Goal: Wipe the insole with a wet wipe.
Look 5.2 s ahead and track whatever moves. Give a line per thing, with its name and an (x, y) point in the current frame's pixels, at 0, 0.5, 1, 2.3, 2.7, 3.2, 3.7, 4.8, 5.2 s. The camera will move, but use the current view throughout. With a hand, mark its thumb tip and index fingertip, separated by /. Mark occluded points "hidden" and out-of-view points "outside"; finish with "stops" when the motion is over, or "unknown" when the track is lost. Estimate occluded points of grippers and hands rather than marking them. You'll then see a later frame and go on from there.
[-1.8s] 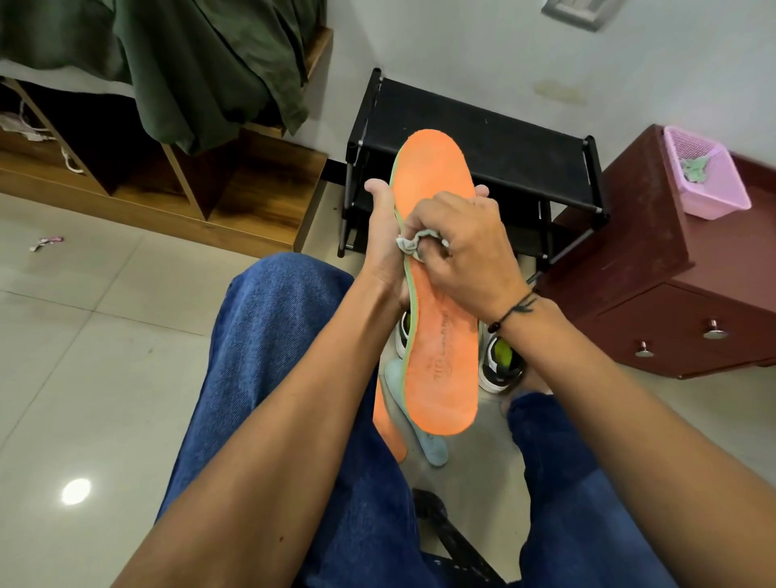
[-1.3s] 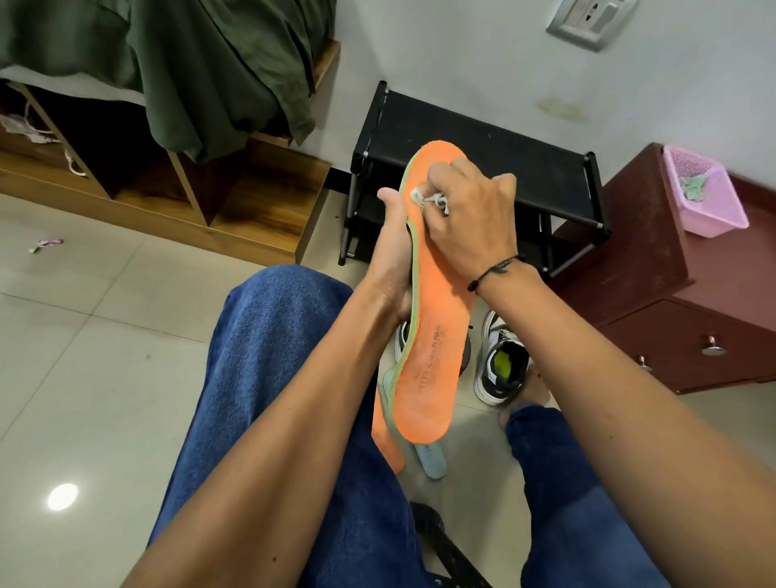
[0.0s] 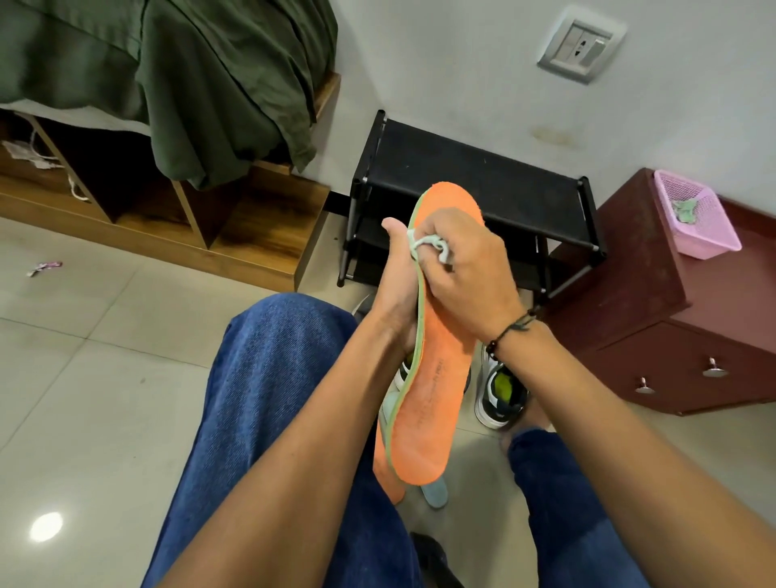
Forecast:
orange insole with green edge: (446, 327) (450, 316) (444, 314) (445, 302) (441, 307) (443, 303) (451, 304) (444, 302) (450, 306)
crumpled pale wet wipe: (428, 245) (492, 167) (438, 190) (458, 173) (421, 198) (446, 199) (454, 198) (423, 246) (454, 245)
left hand: (403, 215)/(471, 240) (405, 211)/(482, 234) (397, 215)/(463, 225) (399, 210)/(463, 223) (390, 217)/(458, 220) (392, 207)/(460, 220) (396, 216)/(463, 224) (384, 214)/(461, 240) (390, 215)/(465, 227)
right hand: (423, 237)/(423, 245) (501, 160)/(501, 154) (448, 185)/(446, 181) (459, 165)/(459, 170) (426, 193)/(431, 200) (444, 188)/(446, 196) (474, 206)/(468, 201) (426, 236)/(428, 243) (474, 231)/(469, 246)

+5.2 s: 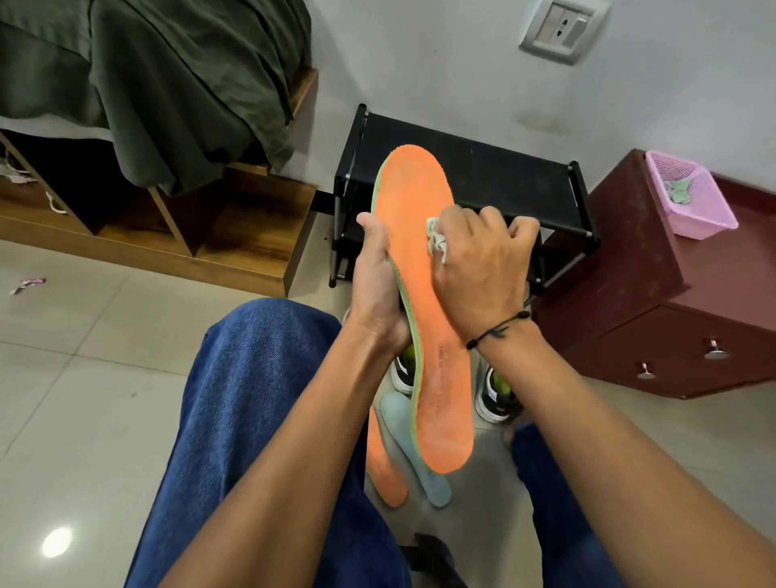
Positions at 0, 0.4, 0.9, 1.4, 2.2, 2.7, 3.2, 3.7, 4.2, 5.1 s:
orange insole with green edge: (433, 303) (432, 302) (432, 299) (430, 300) (429, 306) (439, 311) (444, 325) (447, 339) (452, 335) (447, 340)
crumpled pale wet wipe: (435, 239) (414, 266) (461, 238) (423, 270) (414, 261) (455, 211) (472, 186) (449, 261) (443, 258) (440, 235)
left hand: (364, 210)/(445, 219) (366, 209)/(457, 229) (364, 210)/(441, 221) (357, 213)/(441, 222) (356, 213)/(435, 228) (382, 215)/(456, 230) (408, 216)/(479, 245) (405, 226)/(487, 258) (410, 225)/(485, 255) (425, 222)/(480, 248)
right hand: (455, 223)/(450, 238) (414, 262)/(419, 264) (474, 232)/(472, 239) (427, 262)/(430, 274) (412, 255)/(416, 262) (463, 204)/(461, 208) (474, 182)/(468, 184) (442, 248)/(428, 251) (440, 240)/(430, 250) (431, 219)/(432, 232)

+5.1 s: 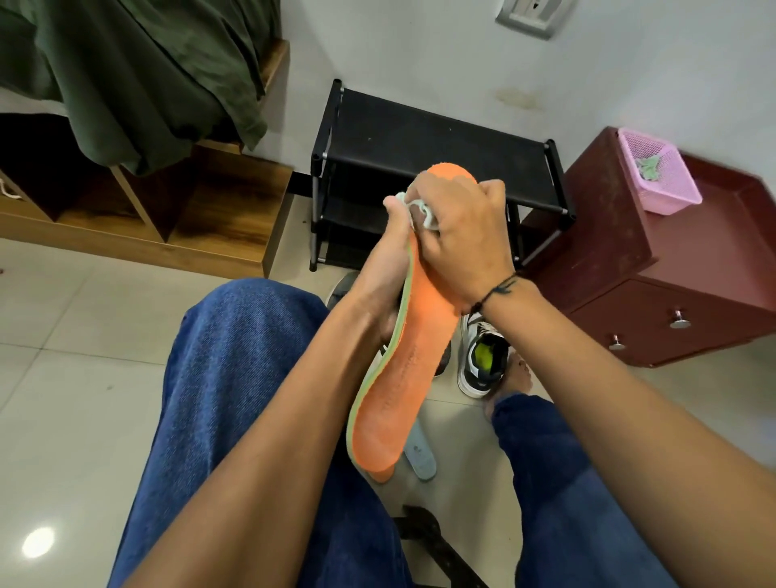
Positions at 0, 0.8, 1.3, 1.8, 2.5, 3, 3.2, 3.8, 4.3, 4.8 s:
orange insole with green edge: (429, 315) (425, 310) (430, 307) (430, 306) (434, 302) (432, 297) (438, 295) (435, 297) (442, 290) (450, 273)
crumpled pale wet wipe: (420, 211) (409, 203) (450, 170) (455, 175) (466, 188) (429, 231) (458, 216) (431, 254) (490, 240) (487, 239)
left hand: (405, 198)/(460, 223) (390, 201)/(447, 221) (389, 195)/(451, 219) (389, 194)/(449, 220) (390, 198)/(452, 226) (386, 202)/(452, 223) (391, 202)/(458, 222) (393, 200)/(457, 230) (395, 201)/(459, 225) (416, 203)/(476, 232)
right hand: (410, 194)/(411, 208) (410, 188)/(409, 195) (456, 156)/(455, 144) (464, 157)/(461, 155) (479, 169)/(475, 167) (440, 215)/(441, 220) (470, 204)/(468, 208) (438, 240)/(436, 246) (501, 231)/(495, 227) (477, 226)/(481, 240)

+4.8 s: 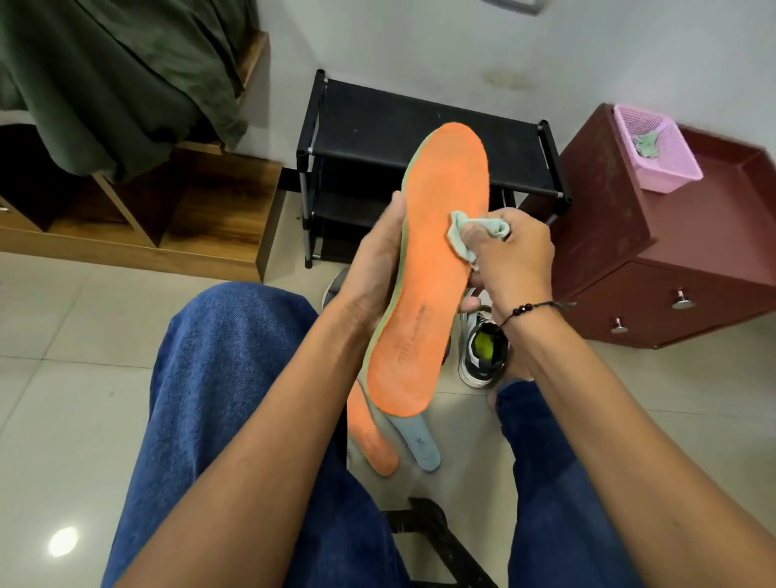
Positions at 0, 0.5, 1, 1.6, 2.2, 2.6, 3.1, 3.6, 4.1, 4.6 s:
orange insole with green edge: (434, 269) (425, 259) (438, 266) (445, 275) (436, 252) (429, 248) (433, 245) (421, 234) (435, 248) (436, 252)
crumpled pale wet wipe: (473, 232) (435, 203) (430, 294) (454, 213) (464, 262) (438, 232) (469, 258) (446, 253) (481, 194) (445, 255)
left hand: (396, 199)/(459, 226) (397, 210)/(432, 236) (409, 229)/(438, 251) (415, 218)/(442, 254) (397, 207)/(467, 233) (393, 217)/(439, 237) (404, 215)/(447, 230) (406, 225)/(436, 236) (426, 233)/(447, 245) (428, 238)/(446, 238)
right hand: (463, 219)/(467, 233) (439, 199)/(426, 189) (413, 280)/(409, 280) (460, 212)/(446, 210) (461, 250)/(446, 248) (443, 221)/(435, 226) (476, 251)/(460, 249) (449, 245)/(438, 246) (486, 194)/(472, 190) (452, 249)/(438, 251)

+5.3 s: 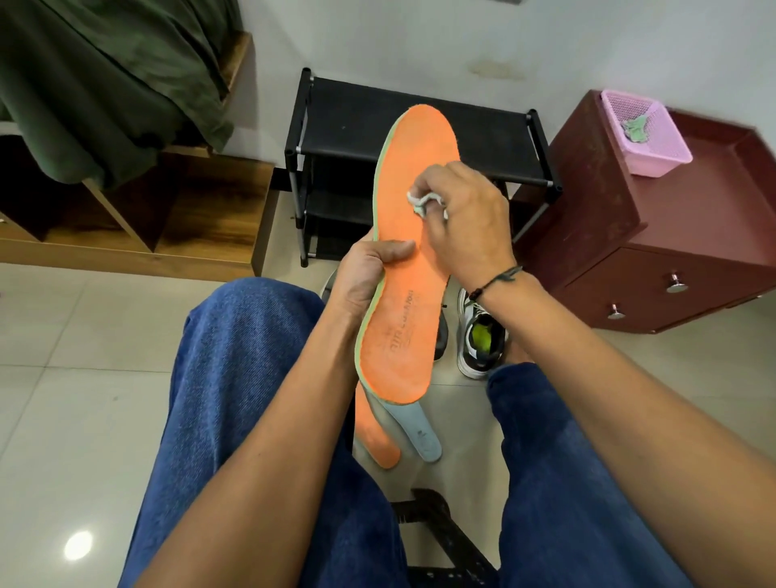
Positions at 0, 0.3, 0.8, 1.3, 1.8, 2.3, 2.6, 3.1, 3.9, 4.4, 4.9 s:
orange insole with green edge: (412, 252) (412, 250) (424, 255) (412, 234) (424, 232) (407, 231) (415, 221) (400, 214) (380, 204) (403, 215) (400, 212)
crumpled pale wet wipe: (426, 202) (404, 267) (426, 252) (410, 253) (440, 219) (409, 296) (439, 214) (405, 278) (402, 280) (423, 190) (406, 286)
left hand: (415, 251)/(426, 236) (381, 214)/(409, 216) (387, 200)/(456, 218) (367, 208)/(450, 231) (383, 209)/(457, 234) (357, 205)/(438, 218) (394, 202)/(443, 220) (375, 209)/(434, 229) (359, 208)/(407, 221) (384, 211)/(409, 223) (374, 201)/(405, 217)
right hand: (433, 200)/(420, 198) (408, 263)/(390, 263) (425, 252)/(407, 244) (403, 252)/(388, 249) (438, 217)/(422, 215) (402, 293)/(384, 292) (438, 205)/(424, 207) (408, 268)/(386, 273) (407, 267)/(387, 273) (430, 184)/(411, 183) (407, 279)/(382, 276)

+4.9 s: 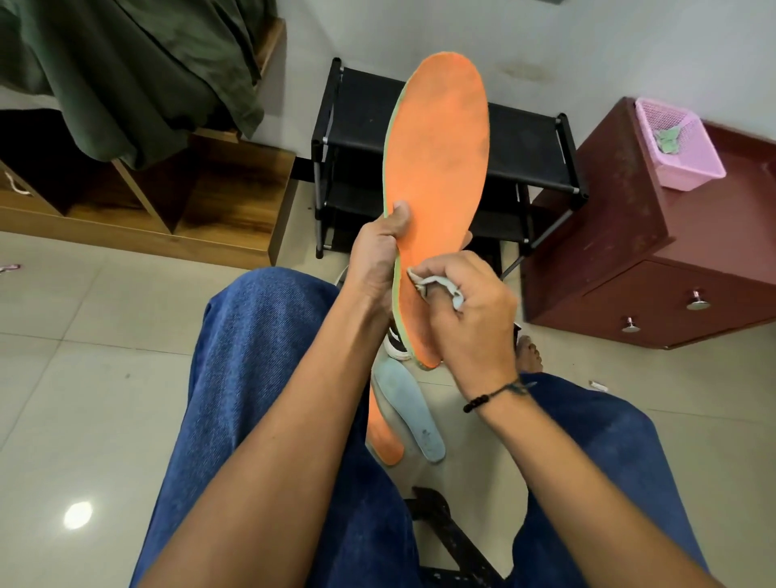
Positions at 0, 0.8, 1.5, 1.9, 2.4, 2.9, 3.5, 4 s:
orange insole with green edge: (433, 210) (447, 215) (445, 231) (439, 229) (451, 194) (433, 180) (428, 190) (435, 179)
crumpled pale wet wipe: (436, 285) (437, 256) (447, 202) (431, 281) (467, 209) (428, 284) (423, 227) (453, 251)
left hand: (408, 197)/(436, 215) (423, 209)/(448, 229) (391, 180)/(457, 204) (385, 180)/(457, 201) (408, 190)/(472, 212) (386, 190)/(461, 204) (398, 184)/(467, 192) (396, 180)/(473, 198)
right hand: (438, 279)/(413, 274) (438, 246)/(420, 246) (447, 204)/(430, 194) (427, 276)/(409, 266) (464, 205)/(448, 196) (415, 267)/(403, 273) (418, 227)/(401, 222) (447, 242)/(428, 237)

